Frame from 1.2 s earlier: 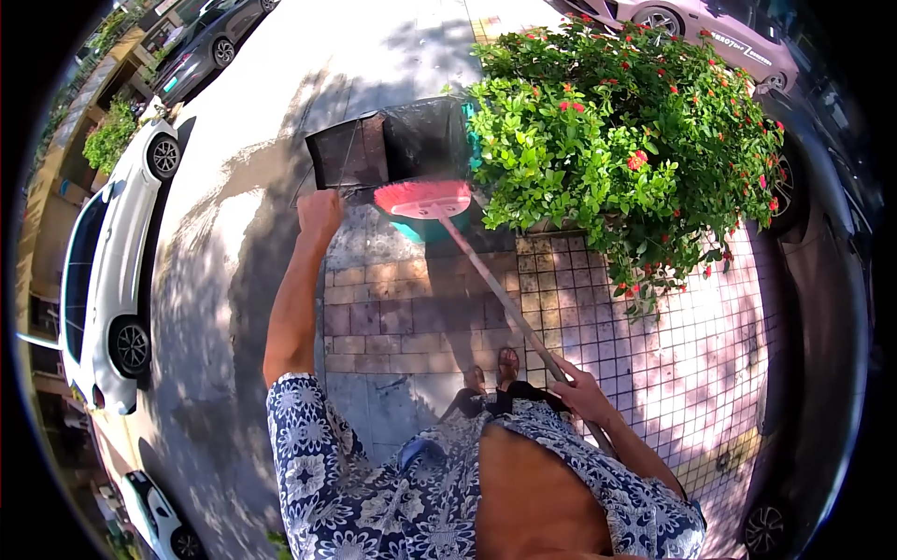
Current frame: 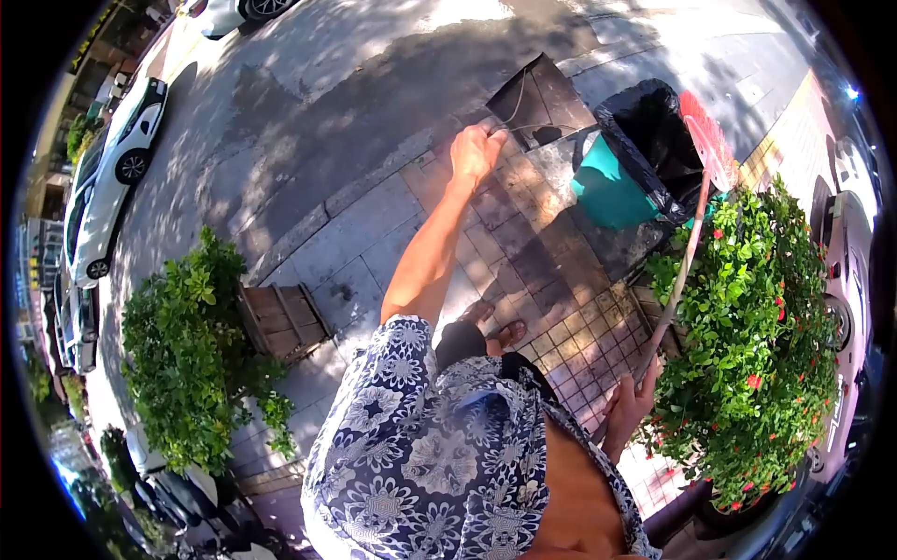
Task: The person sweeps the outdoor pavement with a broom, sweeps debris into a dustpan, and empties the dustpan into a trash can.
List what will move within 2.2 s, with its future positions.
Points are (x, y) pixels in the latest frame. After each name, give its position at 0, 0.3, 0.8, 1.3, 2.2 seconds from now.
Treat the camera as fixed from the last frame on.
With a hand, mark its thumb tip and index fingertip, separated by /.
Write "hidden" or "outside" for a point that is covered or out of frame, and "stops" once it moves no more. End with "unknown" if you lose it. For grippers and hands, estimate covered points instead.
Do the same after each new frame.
red broom with long handle: (694, 238) (631, 171) (424, 182) (345, 197) (240, 132)
dark metal dustpan with wire handle: (540, 105) (397, 249) (331, 403) (329, 381) (244, 165)
left hand: (504, 135)/(489, 142) (399, 264)/(396, 274) (317, 396)/(325, 402) (304, 406)/(315, 410) (253, 163)/(258, 170)
right hand: (628, 378)/(654, 355) (611, 319)/(611, 314) (481, 265)/(481, 266) (376, 224)/(385, 223) (247, 134)/(252, 139)

